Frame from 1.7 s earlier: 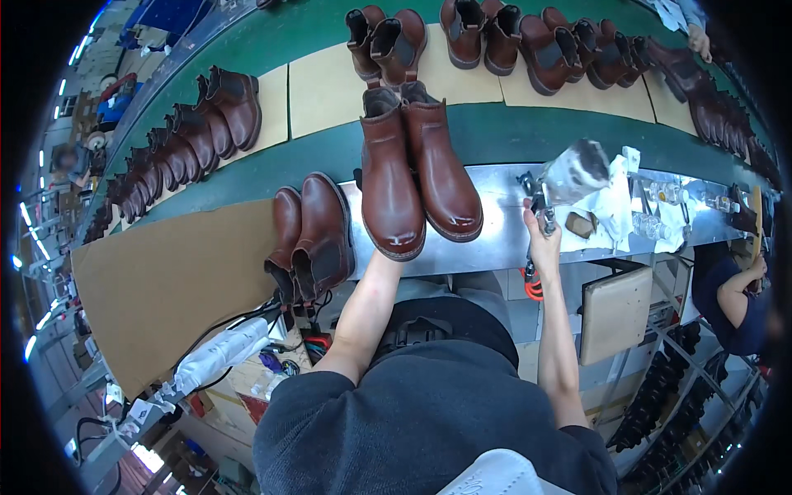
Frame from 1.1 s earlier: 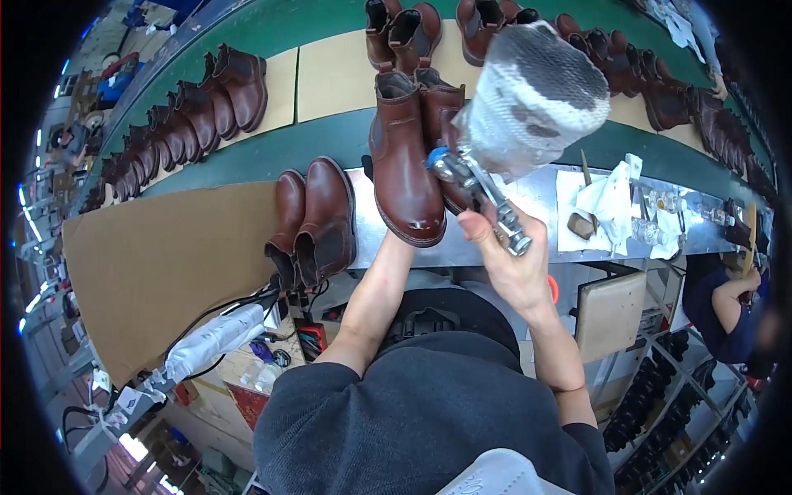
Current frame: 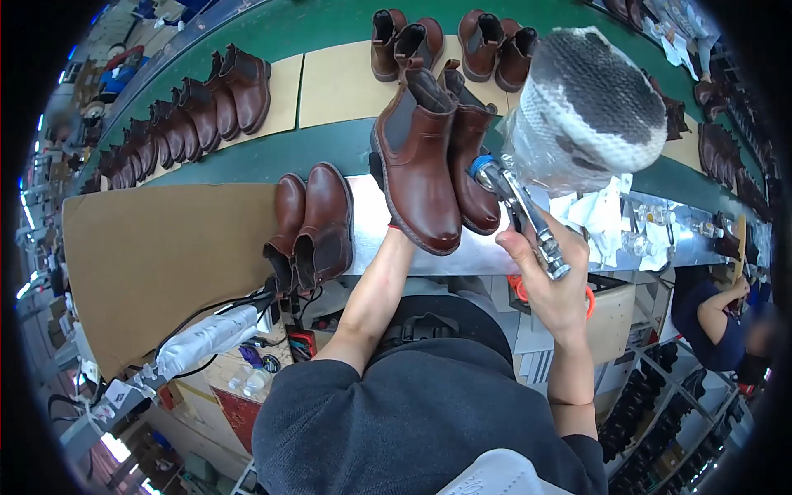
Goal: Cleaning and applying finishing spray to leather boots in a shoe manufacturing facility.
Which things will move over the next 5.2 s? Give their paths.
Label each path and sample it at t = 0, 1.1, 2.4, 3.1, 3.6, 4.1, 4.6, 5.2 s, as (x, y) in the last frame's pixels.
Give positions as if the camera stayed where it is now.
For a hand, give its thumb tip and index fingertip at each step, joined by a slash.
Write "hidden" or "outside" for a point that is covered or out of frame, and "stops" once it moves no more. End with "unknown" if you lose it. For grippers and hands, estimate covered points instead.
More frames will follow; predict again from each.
brown leather ankle boot: (417, 167) hidden hidden (287, 86) (292, 88) (267, 82) (241, 61) (273, 81)
brown leather ankle boot: (471, 148) hidden hidden (322, 63) (330, 67) (355, 65) (349, 81) (341, 81)
spray gun with wrapped cup: (535, 171) (528, 162) (561, 213) (568, 227) (543, 208) stops
right hand: (496, 242)/(513, 207) (487, 229)/(501, 192) (541, 223)/(539, 225) (545, 243)/(547, 248) (279, 76)/(265, 63) (260, 78)/(264, 72) outside (276, 67)/(278, 60)

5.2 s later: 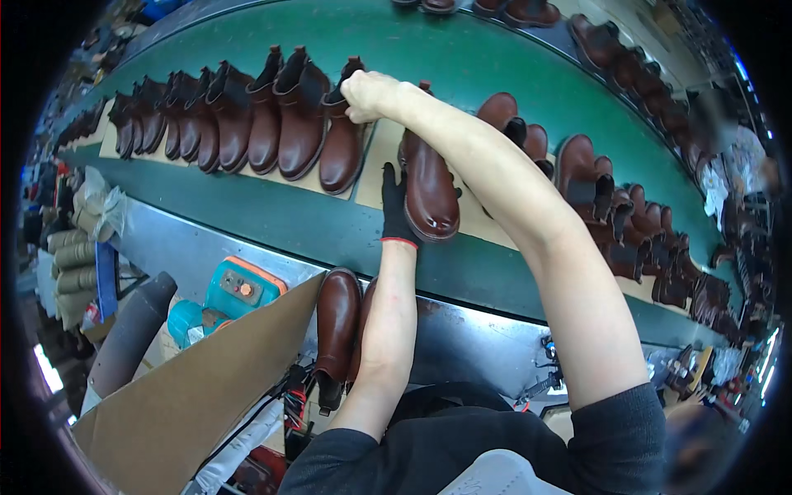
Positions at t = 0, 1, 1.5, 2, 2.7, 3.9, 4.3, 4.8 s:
brown leather ankle boot: (428, 176) (466, 328) (470, 340) (464, 354) (466, 351) (485, 301) (503, 307) (513, 304)
white cloth: hidden (600, 357) (588, 409) (593, 423) (651, 375) (632, 424) (555, 360) (506, 397)
left hand: (379, 167)/(429, 154) (427, 302)/(448, 288) (418, 326)/(431, 317) (408, 373)/(411, 362) (428, 395)/(435, 375) (499, 326)/(505, 302) (513, 344)/(515, 316) (504, 331)/(518, 313)
right hand: (352, 116)/(354, 102) (603, 351)/(604, 358) (603, 415)/(595, 412) (609, 419)/(603, 420) (643, 366)/(651, 368) (620, 411)/(632, 402) (550, 374)/(552, 360) (512, 391)/(510, 381)

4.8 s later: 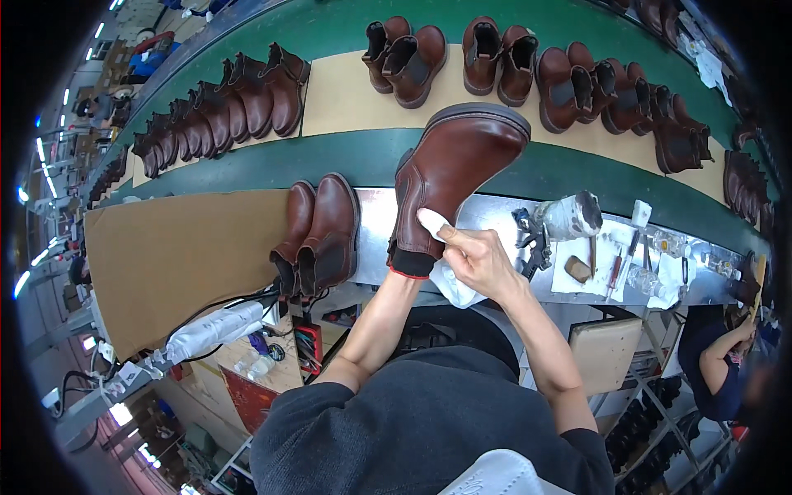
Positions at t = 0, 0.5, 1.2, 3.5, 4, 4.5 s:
brown leather ankle boot: (452, 173) (447, 172) (437, 169) (441, 167) (430, 190) (449, 180)
white cloth: (452, 262) (449, 251) (469, 222) (448, 290) (618, 261) (618, 261)
left hand: (417, 181)/(436, 165) (428, 184)/(441, 165) (438, 188)/(450, 168) (443, 181)/(459, 157) (422, 190)/(450, 167) (394, 133)/(427, 126)
right hand: (450, 249)/(433, 229) (447, 261)/(424, 232) (461, 244)/(441, 214) (456, 306)/(430, 273) (572, 194)/(553, 170) (521, 153)/(447, 165)

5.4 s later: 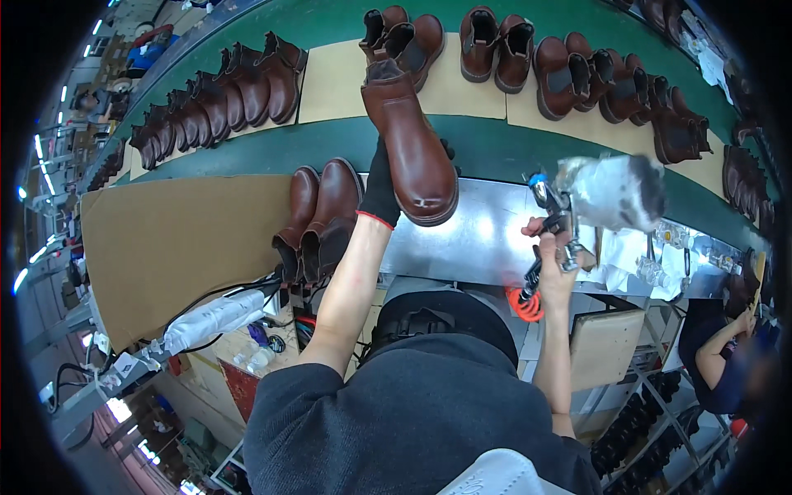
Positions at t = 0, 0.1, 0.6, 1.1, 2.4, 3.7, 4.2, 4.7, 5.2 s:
brown leather ankle boot: (411, 142) (415, 144) (406, 148) hidden (424, 135) (417, 128) (430, 146) (419, 140) (417, 138)
spray gun with wrapped cup: (575, 208) (578, 195) (533, 193) (507, 172) (499, 155) (495, 161) (523, 135) (516, 137) (501, 116)
left hand: (390, 127)/(428, 130) (409, 134)/(442, 136) (407, 133)/(438, 132) unknown
right hand: (542, 233)/(537, 225) (547, 241)/(539, 225) (496, 259)/(506, 265) (466, 264)/(474, 235) (478, 252)/(497, 211) (474, 253)/(490, 217) (485, 206)/(498, 178) (475, 209)/(491, 183) (469, 190)/(479, 196)

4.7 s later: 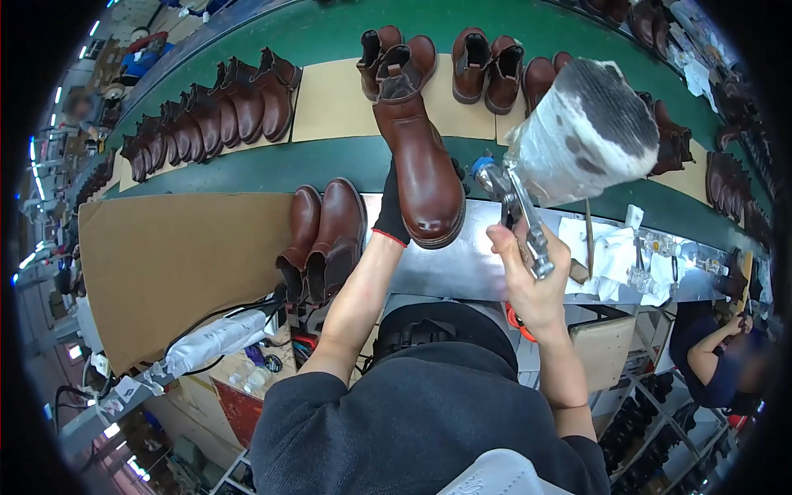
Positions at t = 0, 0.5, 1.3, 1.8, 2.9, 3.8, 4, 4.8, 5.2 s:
brown leather ankle boot: (277, 98) (277, 98) (277, 98) (277, 98) (277, 98) (277, 98) (277, 98) (289, 117) (286, 98)
brown leather ankle boot: (421, 161) (419, 158) (368, 146) (351, 129) (332, 121) (349, 106) (360, 78) (311, 97) (306, 69)
spray gun with wrapped cup: (538, 173) (529, 155) (502, 147) (425, 93) (517, 169) (470, 245) hidden hidden hidden
left hand: (405, 155)/(430, 152) (416, 155)/(431, 150) (376, 138)/(400, 136) (371, 123)/(386, 122) (344, 111)/(369, 106) (316, 94)/(329, 84) (286, 81)/(308, 69) (256, 100)/(271, 102) (265, 92)/(276, 87)
right hand: (487, 233)/(499, 207) (483, 215)/(489, 220) (491, 217)/(492, 229) (420, 206)/(433, 202) (503, 226)/(509, 231) (450, 80)/(388, 112) (406, 43)/(361, 70) (337, 60)/(336, 86) (327, 17)/(318, 57)

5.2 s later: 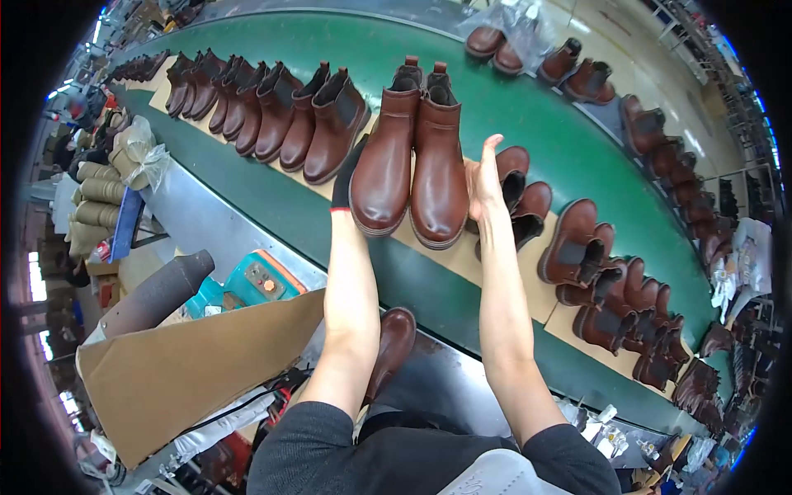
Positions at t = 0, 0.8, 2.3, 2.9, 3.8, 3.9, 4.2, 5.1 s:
brown leather ankle boot: (385, 155) (400, 168) (421, 242) (423, 245) (423, 228) (426, 225) (420, 221) (374, 216)
brown leather ankle boot: (438, 161) (455, 168) (482, 251) (485, 246) (485, 222) (484, 220) (477, 205) (435, 219)
spray gun with wrapped cup: hidden hidden (554, 370) (535, 343) (531, 378) (533, 370) (506, 366) (539, 312)
left hand: (367, 136)/(382, 136) (353, 102)/(370, 98) (420, 240)/(440, 211) (428, 246)/(454, 213) (424, 229)/(437, 208) (423, 232)/(438, 209) (414, 233)/(429, 209) (434, 223)/(449, 200)
right hand: (508, 132)/(451, 144) (516, 128)/(443, 158) (462, 427)/(494, 390) (457, 409)/(485, 373) (464, 449)/(493, 411) (457, 440)/(490, 403) (442, 439)/(477, 397) (471, 376)/(498, 346)

